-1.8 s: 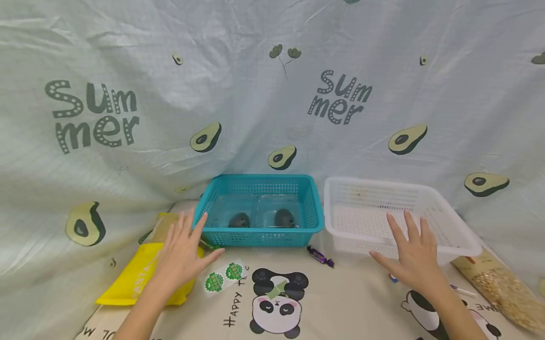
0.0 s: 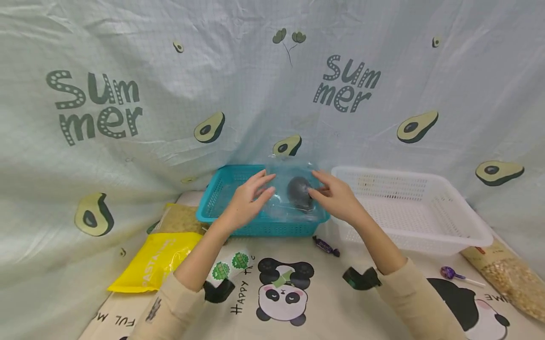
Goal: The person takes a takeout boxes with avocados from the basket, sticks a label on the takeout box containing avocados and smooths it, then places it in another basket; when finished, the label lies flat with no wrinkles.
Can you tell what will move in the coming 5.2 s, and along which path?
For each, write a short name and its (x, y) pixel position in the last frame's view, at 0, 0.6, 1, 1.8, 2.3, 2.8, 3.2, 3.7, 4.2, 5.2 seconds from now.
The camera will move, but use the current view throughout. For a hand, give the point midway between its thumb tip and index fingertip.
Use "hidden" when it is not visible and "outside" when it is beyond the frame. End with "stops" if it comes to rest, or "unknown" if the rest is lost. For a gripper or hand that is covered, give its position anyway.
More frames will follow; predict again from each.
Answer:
clear takeout box with avocado: (292, 190) (306, 278) (297, 268) stops
white label backing sheet: (230, 264) (230, 264) (230, 264) (231, 265) (234, 274) (271, 273) (278, 256) (273, 260) (229, 264) (228, 271)
round green label sticker: (240, 260) (240, 260) (240, 260) (239, 261) (241, 260) (280, 259) (290, 253) (288, 256) (304, 250) (301, 248)
round green label sticker: (221, 271) (221, 271) (221, 271) (224, 280) (227, 286) (261, 284) (266, 262) (262, 264) (221, 270) (221, 276)
left hand: (271, 185) (274, 277) (269, 265) (234, 256) (244, 260) (282, 259) (266, 248) (250, 255) (208, 263) (293, 242)
right hand: (306, 182) (323, 264) (313, 254) (324, 249) (323, 247) (285, 258) (294, 252) (294, 253) (308, 250) (305, 248)

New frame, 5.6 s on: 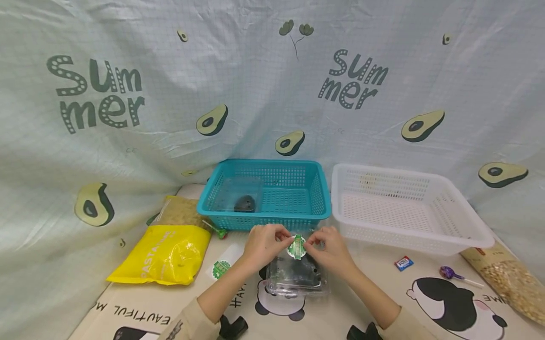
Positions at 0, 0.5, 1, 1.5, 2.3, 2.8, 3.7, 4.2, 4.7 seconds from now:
clear takeout box with avocado: (295, 265) (295, 265) (295, 265) (295, 265) (300, 263) (343, 210) (370, 203) stops
round green label sticker: (296, 247) (297, 249) (294, 248) (296, 250) (300, 250) (343, 196) (365, 194) (364, 198) (363, 199)
left hand: (289, 239) (288, 239) (294, 264) (289, 267) (280, 279) (318, 221) (350, 208) (350, 216) (275, 195)
right hand: (303, 247) (301, 246) (295, 251) (301, 257) (322, 274) (369, 222) (379, 200) (375, 205) (311, 194)

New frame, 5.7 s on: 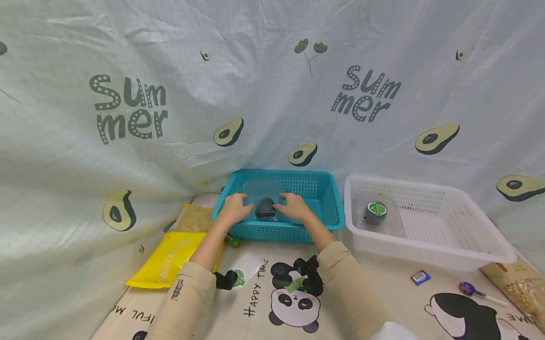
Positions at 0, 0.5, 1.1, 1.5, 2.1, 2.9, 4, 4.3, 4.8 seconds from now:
clear takeout box with avocado: (262, 201) (293, 202) (309, 272) (304, 273) stops
white label backing sheet: (244, 271) (244, 271) (244, 271) (244, 271) (243, 269) (242, 266) (288, 259) (293, 259) (291, 268)
round green label sticker: (238, 278) (238, 278) (238, 278) (238, 278) (233, 275) (233, 276) (289, 269) (294, 266) (296, 273)
left hand: (248, 200) (270, 209) (283, 285) (280, 282) (237, 262) (235, 269) (289, 271) (281, 263) (272, 267)
right hand: (273, 199) (311, 198) (330, 275) (326, 277) (333, 271) (332, 273) (296, 265) (300, 264) (303, 268)

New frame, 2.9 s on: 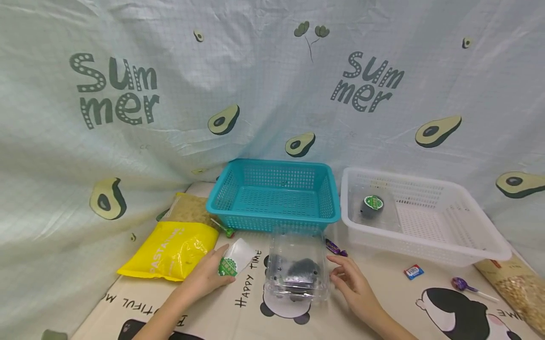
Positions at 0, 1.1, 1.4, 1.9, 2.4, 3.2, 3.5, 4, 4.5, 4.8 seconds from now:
white label backing sheet: (237, 258) (283, 253) (288, 253) (286, 261) (241, 245) (232, 255) stops
round green label sticker: (227, 267) (284, 262) (289, 259) (290, 267) (304, 262) (305, 256) (302, 254) (299, 252) (297, 253) (300, 256)
left hand: (229, 260) (284, 264) (276, 256) (266, 260) (219, 248) (250, 251) (285, 249) (286, 246) (286, 247) (293, 260)
right hand: (327, 266) (290, 258) (295, 257) (297, 261) (309, 259) (311, 257) (309, 254) (305, 253) (302, 250) (293, 256)

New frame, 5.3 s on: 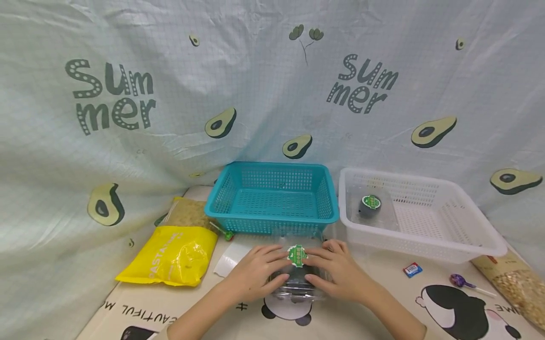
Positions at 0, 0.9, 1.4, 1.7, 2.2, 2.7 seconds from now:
clear takeout box with avocado: (297, 268) (309, 270) (377, 225) (410, 206) (426, 208) (419, 217)
round green label sticker: (297, 255) (310, 260) (375, 208) (410, 190) (425, 192) (422, 210)
left hand: (287, 269) (287, 286) (353, 233) (387, 208) (408, 209) (408, 225)
right hand: (299, 269) (328, 281) (398, 229) (430, 206) (445, 199) (433, 214)

